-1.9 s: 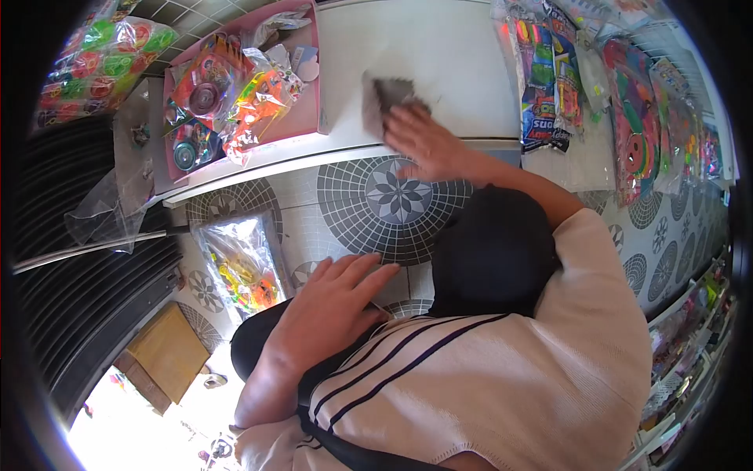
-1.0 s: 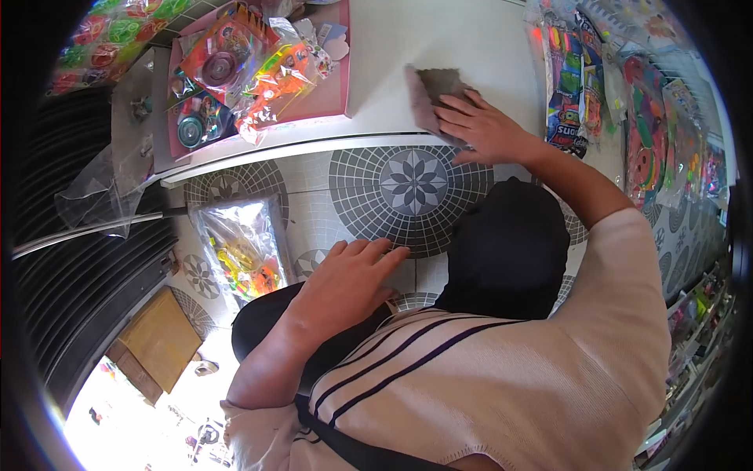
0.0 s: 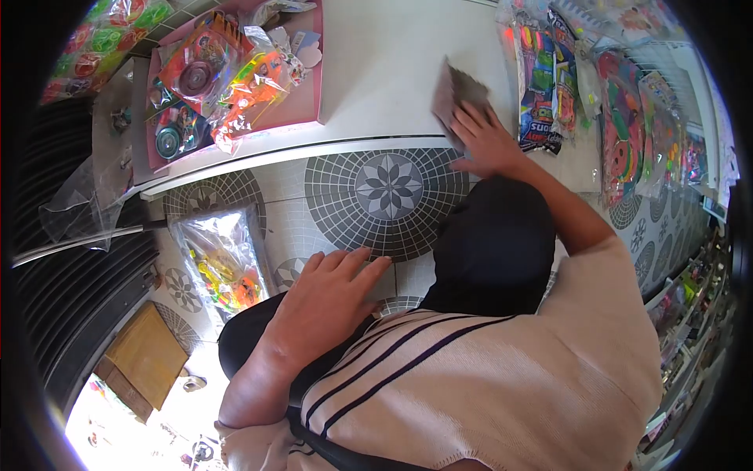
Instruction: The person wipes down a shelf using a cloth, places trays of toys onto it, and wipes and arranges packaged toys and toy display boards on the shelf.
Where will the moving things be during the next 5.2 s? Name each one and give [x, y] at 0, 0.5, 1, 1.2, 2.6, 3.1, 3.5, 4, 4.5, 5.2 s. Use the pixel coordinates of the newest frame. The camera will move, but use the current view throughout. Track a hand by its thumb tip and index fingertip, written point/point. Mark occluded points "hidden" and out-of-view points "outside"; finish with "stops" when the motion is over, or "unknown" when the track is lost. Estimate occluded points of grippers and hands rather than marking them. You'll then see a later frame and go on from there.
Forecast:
gray cleaning cloth: [459, 97] [437, 54] [437, 45] [451, 72] [421, 1] outside [410, 83] outside [419, 112] [383, 110]
left hand: [374, 306]/[385, 260] [381, 308]/[394, 263] [385, 308]/[402, 260] [382, 304]/[397, 255] unknown
right hand: [453, 165]/[455, 120] [425, 116]/[433, 72] [421, 113]/[429, 63] [437, 145]/[441, 91] [379, 43]/[405, 9] [381, 36]/[401, 5] [414, 166]/[410, 110] [329, 31]/outside [461, 182]/[431, 140] [415, 142]/[387, 131]

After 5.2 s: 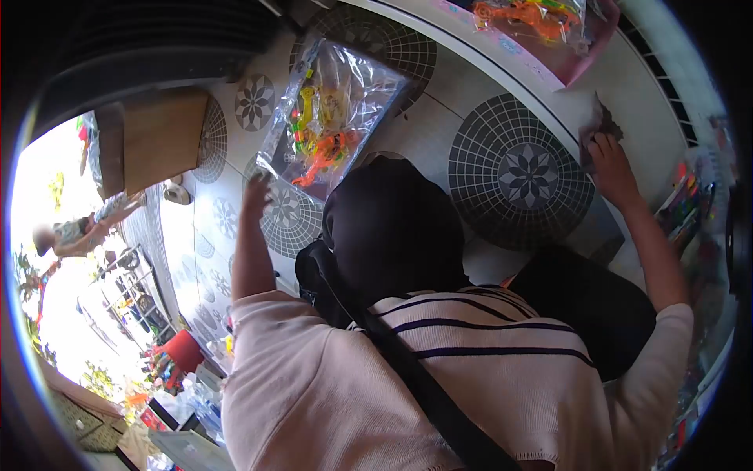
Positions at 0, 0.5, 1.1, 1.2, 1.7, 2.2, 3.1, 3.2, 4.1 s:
gray cleaning cloth: [599, 130] [607, 145] [611, 156] [606, 162] [470, 182] [478, 159] [621, 314] [633, 314] [662, 209]
blue plastic-wrapped tray: [332, 120] [338, 110] [326, 120] [325, 124] [352, 132] [346, 108] [572, 177] [585, 188] [586, 159]
left hand: [268, 173]/[261, 172] [303, 178]/[298, 168] [275, 179]/[272, 167] [267, 185]/[264, 172] [274, 184]/[275, 172] [258, 182]/[258, 168] [438, 174]/[443, 147] [470, 179]/[471, 145] [537, 237]/[532, 216]
right hand: [595, 169]/[591, 145] [598, 175]/[597, 164] [601, 181]/[604, 166] [596, 182]/[604, 169] [444, 148]/[457, 138] [447, 130]/[450, 107] [650, 305]/[652, 284] [657, 304]/[659, 284] [675, 177]/[681, 170]

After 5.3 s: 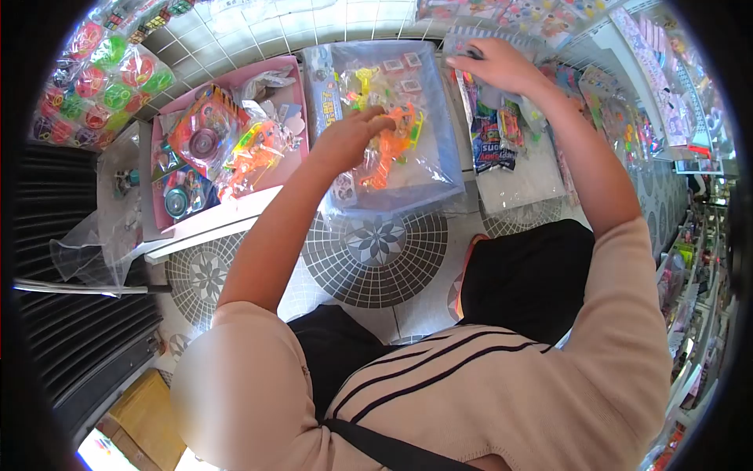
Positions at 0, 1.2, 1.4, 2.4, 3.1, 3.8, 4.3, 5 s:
gray cleaning cloth: [471, 53] [425, 109] [387, 184] [438, 180] [365, 203] [395, 277] [366, 170] [341, 194]
bagged orange toy helicopter with price label: [394, 139] [344, 77] [347, 80] [350, 95] [348, 93] [339, 82] [411, 89] [411, 89]
left hand: [359, 139]/[387, 128] [336, 92]/[317, 76] [348, 115]/[323, 98] [345, 173]/[347, 122] [334, 151]/[345, 114] [349, 108]/[336, 110] [346, 62]/[340, 47] [234, 101]/[231, 89]
right hand: [451, 65]/[472, 64] [425, 108]/[426, 106] [394, 220]/[390, 210] [437, 165]/[428, 169] [378, 184]/[355, 177] [405, 252]/[393, 253] [386, 152]/[367, 148] [375, 228]/[364, 225]

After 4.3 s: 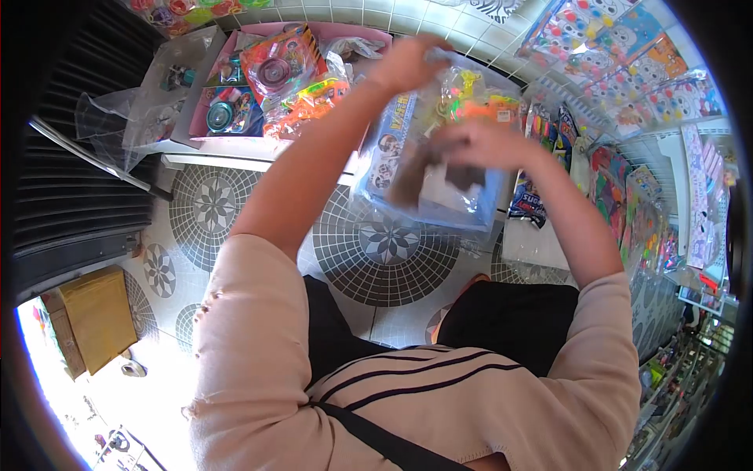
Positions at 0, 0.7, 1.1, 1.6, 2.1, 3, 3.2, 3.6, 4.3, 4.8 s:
gray cleaning cloth: [424, 167] [391, 179] [453, 253] [471, 245] [468, 251] [466, 253] [465, 251] [465, 250] [465, 252] [465, 257]
bagged orange toy helicopter: [308, 106] [308, 106] [333, 110] [350, 39] [264, 33] [187, 70] [184, 78] stops
yo-yo in red-orange package: [280, 67] [280, 67] [280, 67] [280, 67] [280, 67] [280, 67] [280, 67] [320, 95] [347, 91] [439, 170]
left hand: [447, 63]/[447, 47] [325, 47]/[326, 35] [347, 104]/[356, 77] [317, 6]/[318, 8] [225, 55]/[223, 54] [190, 82]/[186, 91] [213, 60]/[204, 64] [306, 64]/[296, 62] [336, 60]/[338, 59] [427, 142]/[432, 122]
right hand: [450, 160]/[433, 148] [403, 225]/[394, 218] [481, 279]/[457, 265] [499, 274]/[479, 257] [496, 271]/[476, 252] [493, 259]/[475, 246] [494, 255]/[474, 247] [495, 255]/[475, 246] [497, 257]/[477, 248] [502, 266]/[485, 258]

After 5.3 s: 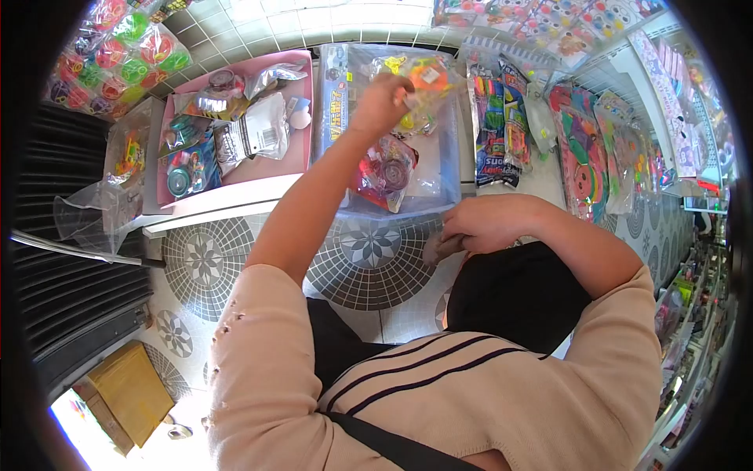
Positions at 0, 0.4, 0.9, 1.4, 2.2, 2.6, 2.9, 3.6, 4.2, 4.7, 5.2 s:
gray cleaning cloth: [441, 246] [444, 242] [448, 193] [448, 193] [443, 202] [466, 175] [467, 162] [459, 106] [456, 110] [469, 195] [538, 167]
bagged orange toy helicopter with price label: [424, 80] [351, 60] [338, 76] [362, 81] [374, 89] [370, 83] stops
bunch of water balloon packs: [499, 121] [499, 121] [499, 121] [502, 124] [510, 124] [510, 124] [510, 124] [510, 124] [510, 124] [510, 124] [511, 132]
left hand: [407, 107]/[408, 88] [328, 80]/[320, 75] [357, 113]/[343, 114] [371, 129]/[355, 110] [367, 151]/[364, 118] [351, 139]/[357, 107] [354, 133]/[358, 106] [331, 122]/[330, 96] [332, 119]/[334, 94] stops
right hand: [470, 241]/[445, 243] [462, 237]/[452, 229] [437, 104]/[446, 112] [501, 114]/[511, 93] [452, 174]/[449, 161] [474, 186]/[464, 183] [460, 144]/[455, 146] [460, 98]/[455, 94] [440, 58]/[429, 76] [447, 182]/[454, 155] [536, 140]/[535, 132]

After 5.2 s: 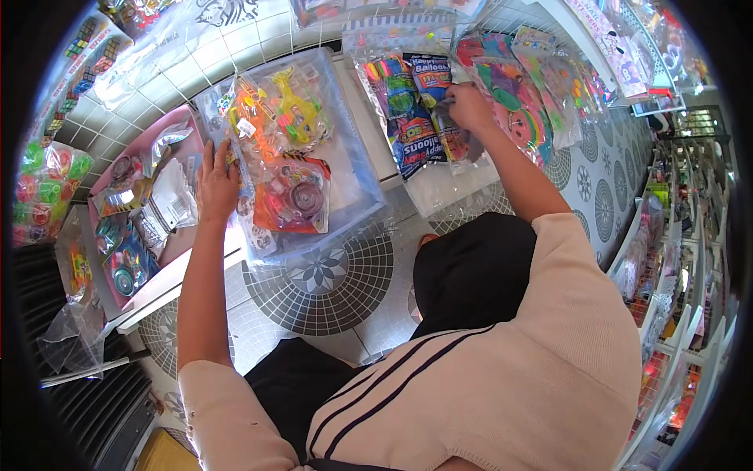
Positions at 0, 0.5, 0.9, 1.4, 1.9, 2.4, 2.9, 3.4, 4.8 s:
gray cleaning cloth: [462, 132] [424, 166] [407, 156] [381, 139] [347, 119] [365, 160] [373, 137] [384, 142] [380, 137]
bunch of water balloon packs: [418, 108] [400, 110] [424, 97] [394, 112] [271, 157] [273, 158] [270, 142] [276, 137] [276, 137]
left hand: [231, 166]/[225, 141] [233, 166]/[224, 141] [233, 165]/[226, 141] [233, 166]/[225, 142] [206, 160]/[209, 149] [219, 166]/[212, 160] [217, 149]/[209, 140] [135, 169]/[113, 168] [98, 277]/[85, 271]
right hand: [451, 105]/[448, 97] [382, 146]/[381, 112] [425, 116]/[430, 93] [412, 93]/[397, 77] [302, 95]/[313, 90] [315, 153]/[321, 146] [324, 127]/[330, 99] [353, 148]/[340, 102] [343, 143]/[341, 117]

